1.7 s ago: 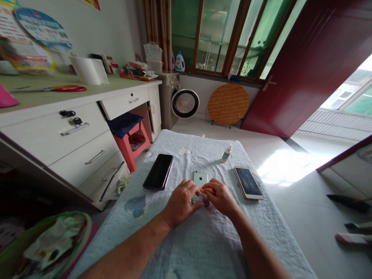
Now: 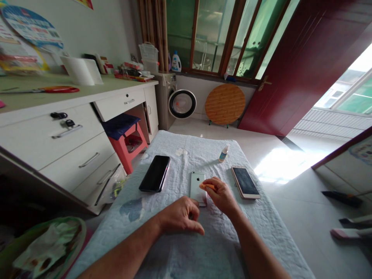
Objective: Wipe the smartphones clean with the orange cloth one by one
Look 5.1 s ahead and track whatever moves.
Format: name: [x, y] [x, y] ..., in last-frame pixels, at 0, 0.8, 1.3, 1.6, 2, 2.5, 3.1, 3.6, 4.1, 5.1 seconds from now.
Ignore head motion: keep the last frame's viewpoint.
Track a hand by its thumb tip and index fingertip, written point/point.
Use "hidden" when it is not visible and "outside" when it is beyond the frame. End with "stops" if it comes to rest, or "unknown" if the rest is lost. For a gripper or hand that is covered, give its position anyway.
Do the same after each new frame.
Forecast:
orange cloth: [207, 187] [201, 192] [194, 200] [202, 205] [199, 202] [196, 188] [194, 202] [202, 193] [202, 195] [205, 211]
left hand: [206, 235]/[192, 229] [194, 207]/[195, 188] [197, 206]/[196, 193] [194, 207]/[196, 191] [195, 207]/[197, 187] [194, 208]/[195, 180] [195, 205]/[195, 189] [191, 206]/[194, 187] [194, 208]/[195, 190] [191, 200]/[195, 189]
right hand: [204, 186]/[202, 186] [203, 193]/[200, 195] [195, 202]/[191, 206] [205, 205]/[198, 210] [202, 202]/[197, 206] [197, 189]/[194, 192] [195, 203]/[191, 208] [204, 194]/[200, 196] [204, 197]/[200, 199] [207, 210]/[205, 214]

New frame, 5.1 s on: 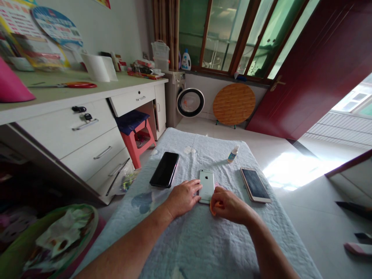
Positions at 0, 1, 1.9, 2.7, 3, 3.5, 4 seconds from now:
orange cloth: [214, 210] [201, 203] [199, 200] [211, 207] [215, 207] [211, 193] [209, 199]
left hand: [199, 198]/[203, 188] [204, 197]/[204, 188] [203, 197]/[204, 188] [200, 198]/[204, 188] [199, 198]/[203, 188] [203, 204]/[205, 198] [206, 202]/[206, 202]
right hand: [216, 209]/[213, 213] [202, 202]/[202, 201] [201, 201]/[201, 200] [215, 204]/[216, 205] [218, 205]/[220, 205] [212, 191]/[213, 193] [210, 201]/[208, 204]

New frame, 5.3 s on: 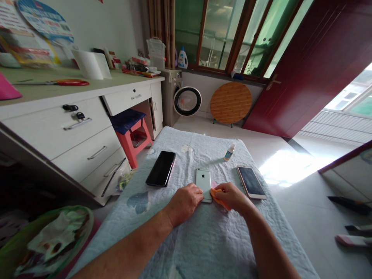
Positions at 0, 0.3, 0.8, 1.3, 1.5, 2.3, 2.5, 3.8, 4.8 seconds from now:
orange cloth: [219, 198] [220, 202] [203, 192] [207, 171] [201, 170] [208, 169] [206, 170] [210, 168] [200, 169]
right hand: [216, 196]/[216, 201] [216, 202]/[218, 208] [209, 192]/[204, 194] [206, 171]/[206, 176] [202, 171]/[202, 175] [209, 168]/[208, 173] [207, 168]/[206, 172] [212, 168]/[210, 172] [199, 169]/[198, 173]

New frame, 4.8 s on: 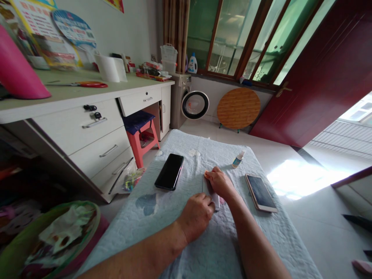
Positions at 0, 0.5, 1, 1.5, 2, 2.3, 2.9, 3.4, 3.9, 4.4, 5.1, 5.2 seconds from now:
orange cloth: [208, 174] [207, 175] [207, 177] [210, 174] [209, 174] [207, 176] [205, 174] [204, 181] [204, 183] [205, 176] [202, 190] [203, 191]
left hand: [211, 210]/[212, 212] [211, 210]/[213, 212] [211, 212]/[215, 211] [212, 213]/[215, 211] [212, 212]/[216, 212] [212, 213]/[215, 211] [211, 214]/[217, 208] [210, 213]/[215, 211] [210, 214]/[215, 210] [210, 210]/[212, 215] [211, 223]/[220, 212] [210, 224]/[219, 213]
right hand: [207, 174]/[205, 178] [207, 175]/[206, 179] [208, 181]/[205, 179] [209, 178]/[209, 180] [208, 178]/[207, 178] [208, 179]/[206, 181] [206, 178]/[201, 178] [205, 186]/[201, 188] [205, 187]/[200, 189] [204, 180]/[200, 179] [206, 192]/[199, 197] [206, 193]/[199, 198]

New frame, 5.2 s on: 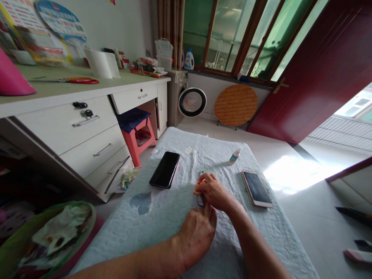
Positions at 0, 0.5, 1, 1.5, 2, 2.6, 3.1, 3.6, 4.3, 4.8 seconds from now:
orange cloth: [198, 188] [197, 198] [201, 172] [201, 172] [198, 186] [199, 177] [199, 172] [198, 190] [212, 179] [203, 180]
left hand: [206, 221]/[215, 210] [205, 225]/[213, 215] [207, 221]/[216, 205] [212, 219]/[216, 205] [209, 214]/[214, 209] [209, 216]/[214, 207] [209, 216]/[214, 207] [208, 215]/[216, 206] [209, 212]/[210, 215] [204, 202]/[206, 205]
right hand: [202, 190]/[194, 195] [198, 200]/[195, 205] [201, 177]/[196, 176] [202, 177]/[197, 175] [199, 190]/[194, 193] [200, 178]/[196, 179] [200, 174]/[196, 175] [199, 196]/[194, 198] [212, 180]/[209, 181] [203, 187]/[200, 188]

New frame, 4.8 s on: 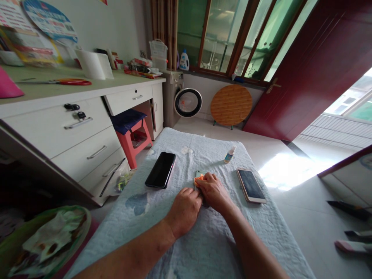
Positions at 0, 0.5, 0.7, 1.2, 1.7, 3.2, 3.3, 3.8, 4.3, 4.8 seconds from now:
orange cloth: [199, 179] [201, 173] [206, 173] [204, 179] [198, 187] [206, 200] [205, 193] [208, 177] [210, 203] [202, 202]
left hand: [200, 201]/[202, 204] [199, 201]/[200, 207] [199, 201]/[201, 206] [197, 201]/[200, 204] [198, 199]/[200, 203] [194, 196]/[202, 195] [198, 199]/[202, 195] [200, 204]/[202, 196] [197, 194]/[202, 194] [196, 195]/[202, 193]
right hand: [199, 186]/[197, 187] [199, 178]/[198, 176] [203, 177]/[203, 178] [204, 182]/[202, 186] [200, 193]/[196, 196] [207, 201]/[205, 204] [206, 193]/[206, 195] [209, 178]/[208, 180] [207, 201]/[204, 204] [206, 203]/[204, 207]

